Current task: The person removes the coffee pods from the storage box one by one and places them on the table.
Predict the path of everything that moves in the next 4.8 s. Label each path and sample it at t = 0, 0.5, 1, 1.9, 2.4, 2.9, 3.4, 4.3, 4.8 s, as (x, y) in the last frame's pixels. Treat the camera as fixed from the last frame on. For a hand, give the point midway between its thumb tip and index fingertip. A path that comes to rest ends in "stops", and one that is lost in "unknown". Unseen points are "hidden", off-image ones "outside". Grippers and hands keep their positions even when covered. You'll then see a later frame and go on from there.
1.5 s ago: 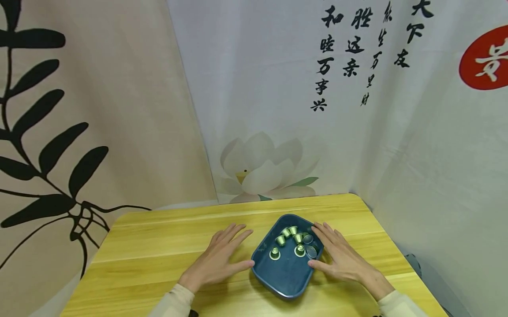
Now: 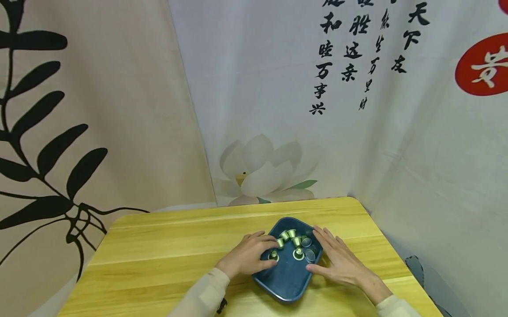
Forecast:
green metallic coffee pod: (274, 255) (274, 256) (273, 257) (275, 255) (267, 251) (254, 250) (235, 256) (209, 257) (207, 257)
left hand: (273, 254) (274, 256) (273, 258) (272, 255) (264, 251) (252, 252) (233, 259) (210, 255) (205, 258)

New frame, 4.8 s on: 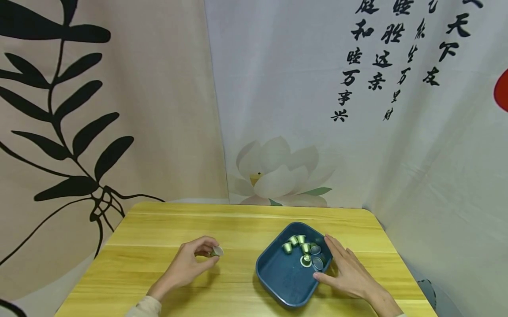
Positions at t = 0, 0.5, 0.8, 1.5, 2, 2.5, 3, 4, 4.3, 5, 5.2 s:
green metallic coffee pod: (217, 252) (219, 251) (220, 251) (227, 250) (230, 250) stops
left hand: (216, 252) (219, 251) (221, 253) (227, 252) (231, 251) (233, 253) (232, 254) (232, 248) (235, 240) (257, 241) (266, 246)

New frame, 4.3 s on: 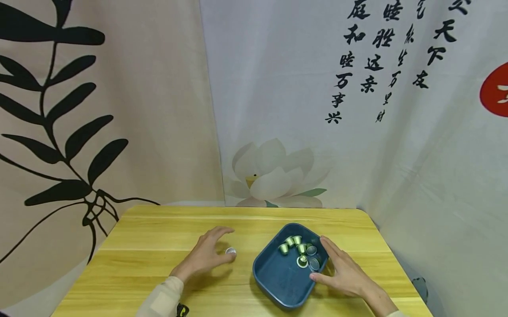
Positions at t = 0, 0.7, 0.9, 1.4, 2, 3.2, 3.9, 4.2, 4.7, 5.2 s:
green metallic coffee pod: (302, 262) (302, 262) (302, 262) (302, 262) (302, 262) (303, 261) (296, 269) (293, 269) (294, 265) (288, 260)
left hand: (231, 242) (254, 242) (263, 247) (279, 250) (294, 254) (301, 261) (293, 271) (290, 269) (289, 266) (287, 260)

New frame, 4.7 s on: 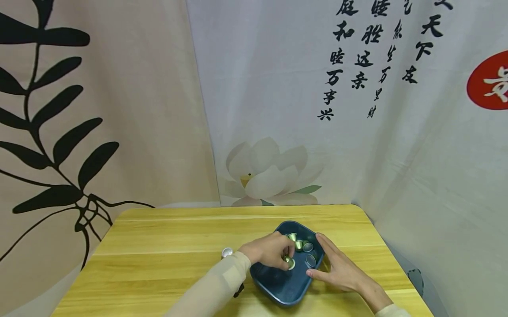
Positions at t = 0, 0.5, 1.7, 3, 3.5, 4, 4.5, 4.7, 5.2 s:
green metallic coffee pod: (290, 262) (284, 258) (264, 255) (231, 244) (218, 247) (213, 251) stops
left hand: (285, 264) (283, 258) (262, 256) (231, 247) (218, 249) (212, 252) stops

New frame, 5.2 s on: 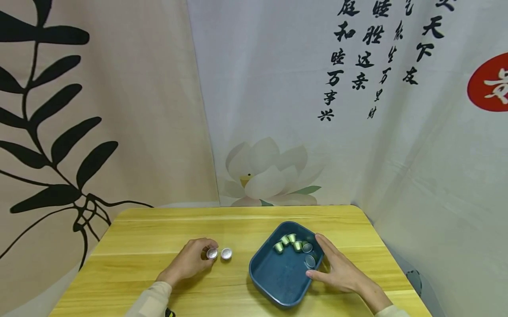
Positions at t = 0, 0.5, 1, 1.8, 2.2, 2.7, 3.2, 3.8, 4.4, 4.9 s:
left hand: (213, 256) (212, 256) (215, 248) (234, 239) (251, 239) (269, 244) (277, 248) (278, 251) (272, 252) (270, 256)

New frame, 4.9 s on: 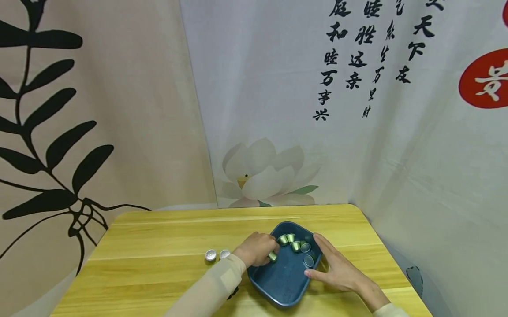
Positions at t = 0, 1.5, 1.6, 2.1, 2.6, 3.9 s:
green metallic coffee pod: (272, 256) (267, 246) (264, 246) (248, 245) (217, 242) (195, 254)
left hand: (268, 257) (263, 250) (260, 250) (246, 247) (218, 242) (196, 254)

